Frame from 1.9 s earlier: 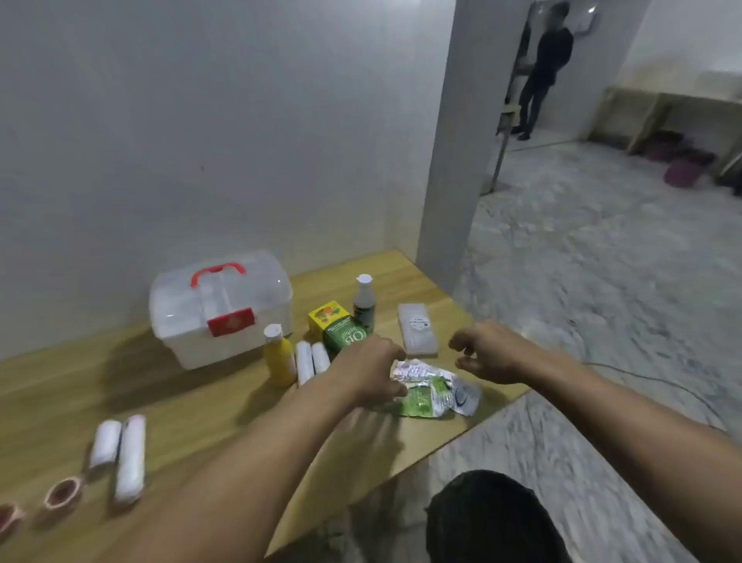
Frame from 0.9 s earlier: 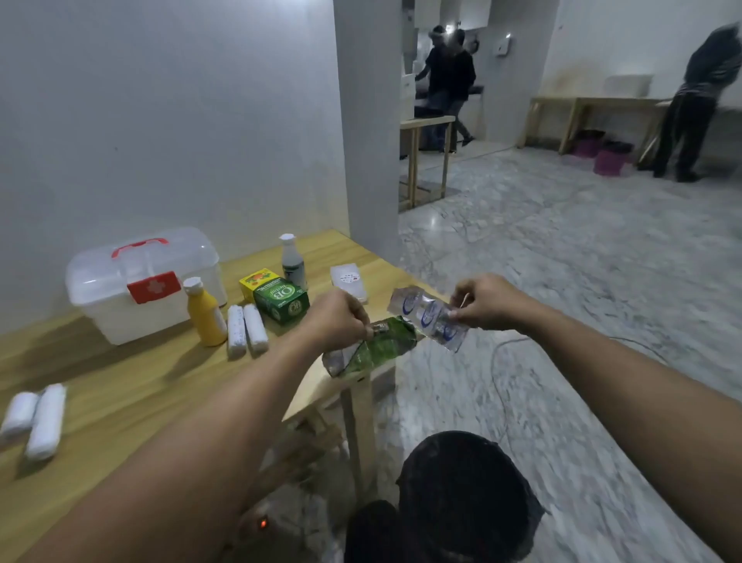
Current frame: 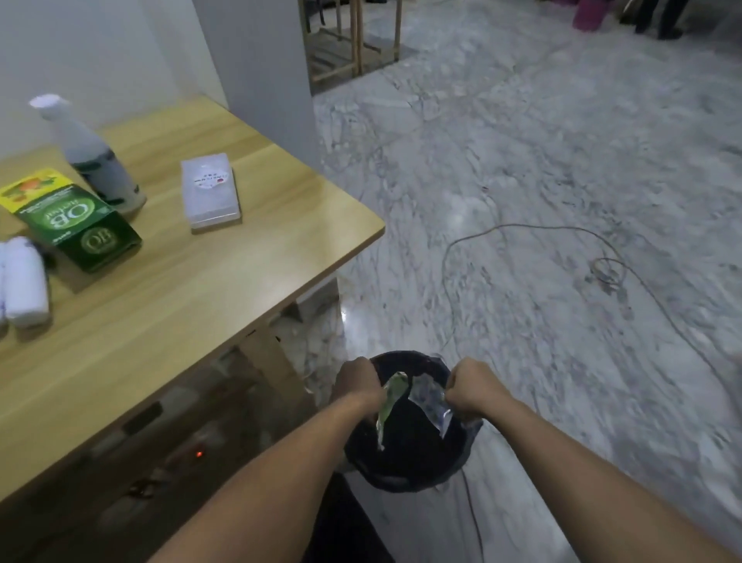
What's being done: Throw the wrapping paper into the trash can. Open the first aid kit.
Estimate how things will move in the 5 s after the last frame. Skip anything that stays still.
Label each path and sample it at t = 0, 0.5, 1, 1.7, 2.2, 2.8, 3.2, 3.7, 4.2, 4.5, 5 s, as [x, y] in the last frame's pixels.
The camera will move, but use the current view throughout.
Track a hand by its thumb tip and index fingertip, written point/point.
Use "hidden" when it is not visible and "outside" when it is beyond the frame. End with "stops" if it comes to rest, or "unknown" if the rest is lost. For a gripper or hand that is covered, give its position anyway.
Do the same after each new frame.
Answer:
silver and blue wrapper: [430, 402] [394, 441] [394, 441] hidden hidden hidden hidden hidden hidden hidden hidden
left hand: [378, 390]/[378, 393] [385, 380]/[369, 376] [388, 316]/[365, 294] outside outside outside outside outside outside outside outside
right hand: [462, 398]/[455, 405] [430, 380]/[435, 383] [392, 277]/[393, 264] outside outside outside outside outside outside outside outside

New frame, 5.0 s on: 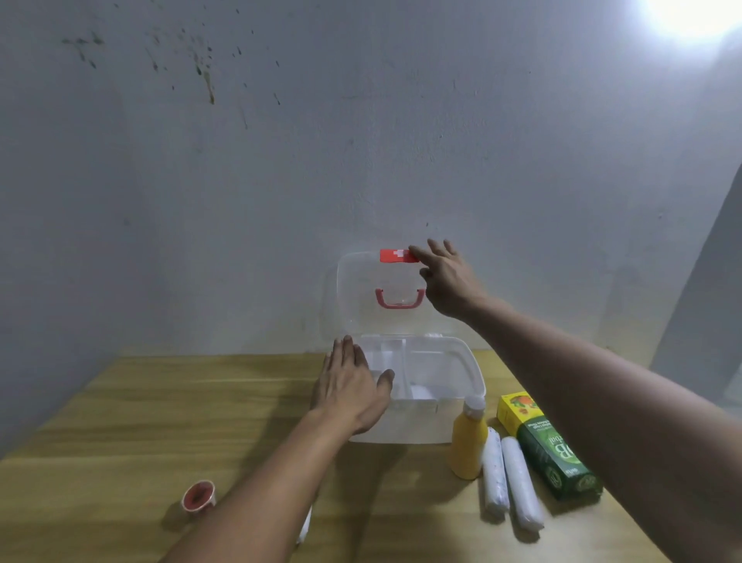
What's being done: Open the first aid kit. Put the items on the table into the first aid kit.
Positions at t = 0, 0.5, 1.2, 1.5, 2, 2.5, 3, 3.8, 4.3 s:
green and yellow OB Herbal box: [548, 445] [548, 445] [554, 450] [557, 386] [442, 370] [423, 381] stops
flat clear plastic case: [684, 501] [684, 501] [684, 501] [684, 501] hidden hidden hidden [682, 483] [619, 331]
left hand: [388, 367]/[354, 337] [376, 357]/[356, 340] [380, 367]/[374, 338] [377, 366]/[376, 338] [379, 365]/[377, 338] [380, 365]/[378, 338] [381, 366]/[378, 338] [416, 362]/[402, 332] [404, 356]/[399, 333]
right hand: [426, 269]/[412, 244] [497, 341]/[491, 335] [547, 453]/[548, 428] [551, 392]/[557, 366] [443, 372]/[432, 340] [418, 393]/[435, 375] [431, 373]/[425, 357] [648, 500]/[675, 477] [619, 359]/[648, 337]

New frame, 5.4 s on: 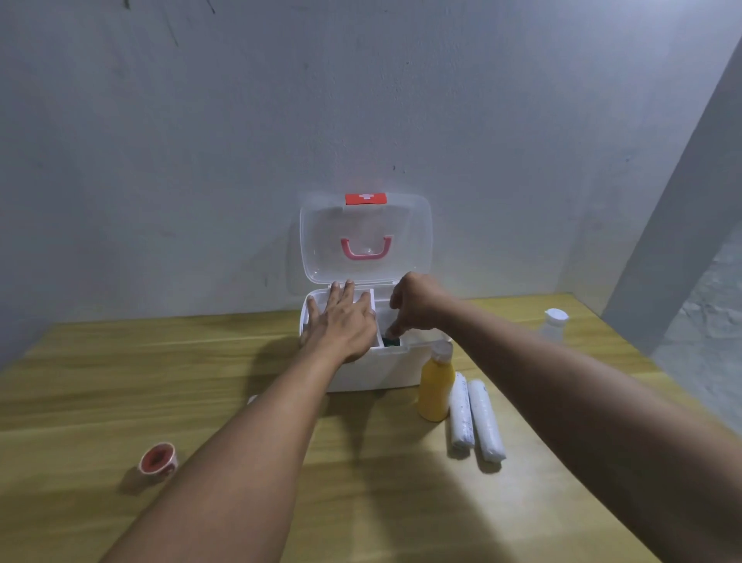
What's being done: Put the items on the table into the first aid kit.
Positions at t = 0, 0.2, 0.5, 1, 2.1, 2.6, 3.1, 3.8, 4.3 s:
white bottle with green label: [552, 327] [552, 327] [552, 327] [551, 355] [390, 327] stops
yellow bottle with white cap: [436, 383] [436, 383] [436, 383] [436, 383] [436, 383] [436, 383] [428, 281] [421, 319] [419, 314]
left hand: [368, 304]/[366, 285] [369, 305]/[366, 286] [369, 306]/[365, 285] [366, 306]/[369, 285] [358, 311]/[367, 284] [361, 309]/[368, 286] [357, 315]/[366, 286] [364, 309]/[369, 285] [363, 308]/[368, 286]
right hand: [382, 334]/[393, 309] [383, 328]/[391, 312] [409, 312]/[406, 299] [551, 338]/[540, 316] [392, 328]/[386, 305] [438, 362]/[430, 344] [427, 249]/[427, 236] [420, 297]/[431, 278] [441, 394]/[480, 386]

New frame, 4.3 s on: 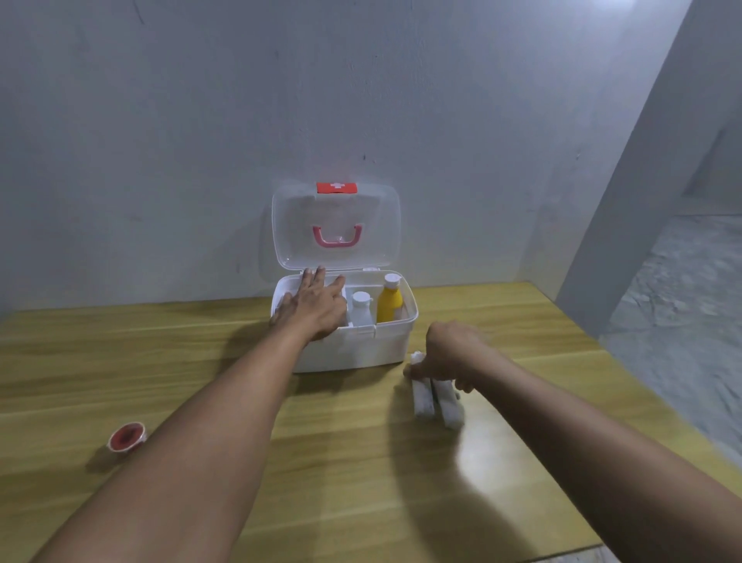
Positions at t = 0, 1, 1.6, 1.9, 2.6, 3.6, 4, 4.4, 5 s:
pair of long white bandage rolls: [435, 394] [390, 292] [383, 313] hidden hidden hidden hidden hidden hidden
short and long white bandage rolls: hidden hidden hidden [221, 445] [221, 445] [222, 345] [297, 275] [320, 282] [322, 298]
left hand: [333, 293]/[339, 272] [334, 293]/[339, 272] [335, 292]/[338, 270] [318, 274]/[323, 253] [216, 399]/[204, 395] [227, 362]/[226, 341] [292, 292]/[296, 278] [315, 290]/[310, 278] [305, 288]/[302, 285]
right hand: [406, 371]/[441, 362] [375, 300]/[385, 273] [390, 286]/[386, 272] [362, 289]/[368, 275] [368, 296]/[364, 287] [371, 292]/[366, 283] [374, 285]/[367, 284] [369, 285]/[366, 289] [364, 290]/[366, 296]

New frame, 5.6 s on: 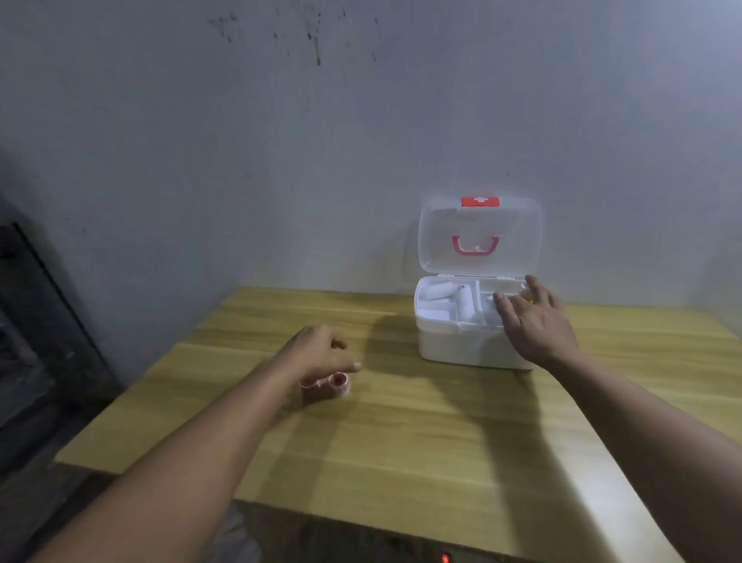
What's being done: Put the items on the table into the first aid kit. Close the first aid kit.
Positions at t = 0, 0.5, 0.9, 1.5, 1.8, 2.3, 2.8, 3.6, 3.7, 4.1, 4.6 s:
translucent first aid kit with red latch: [479, 294] [479, 294] [479, 294] [479, 294] [479, 294] [479, 294] [476, 290] [480, 302] [482, 304] [480, 309] [482, 318]
red and white tape rolls: [332, 383] [350, 381] [399, 322] [454, 302] [450, 307] [442, 308] stops
left hand: [361, 366]/[344, 345] [354, 389]/[355, 371] [404, 328]/[394, 320] [444, 308]/[446, 295] [427, 301]/[442, 282] [439, 310]/[442, 300] [442, 239]/[432, 230] [429, 236]/[419, 230] [429, 241]/[419, 232] [425, 264]/[419, 248] [437, 319]/[435, 285]
right hand: [506, 293]/[502, 292] [502, 298]/[503, 300] [501, 295]/[501, 302] [500, 296]/[500, 307] [501, 295]/[501, 307] [501, 296]/[500, 309] [502, 294]/[502, 303] [521, 263]/[524, 224] [522, 265]/[515, 224] [515, 287]/[506, 256] [516, 348]/[506, 301]

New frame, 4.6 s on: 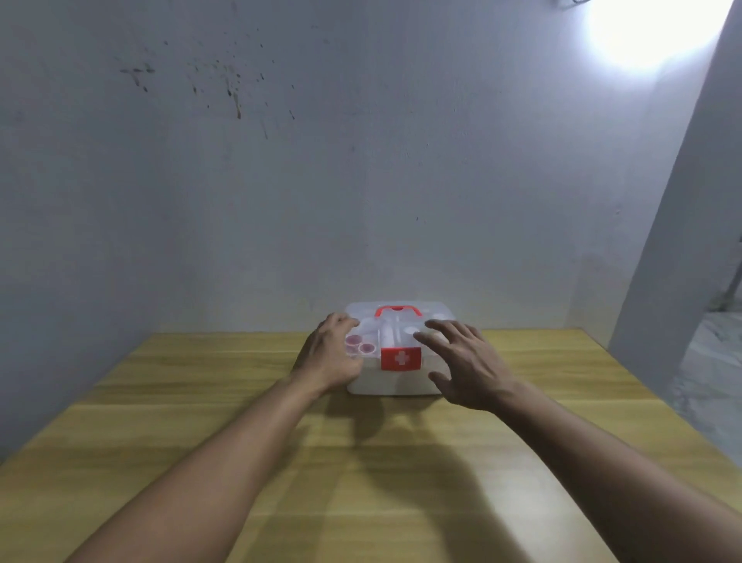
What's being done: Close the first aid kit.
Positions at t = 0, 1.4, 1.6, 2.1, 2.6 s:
translucent first aid kit with red latch: [399, 349] [398, 348] [398, 346] [395, 333] [395, 327]
left hand: [358, 353]/[356, 321] [377, 361]/[376, 322] [369, 351]/[376, 317] [370, 338]/[373, 306] [366, 331]/[371, 296]
right hand: [429, 375]/[418, 332] [431, 364]/[425, 319] [439, 354]/[425, 316] [435, 338]/[421, 304] [434, 334]/[418, 299]

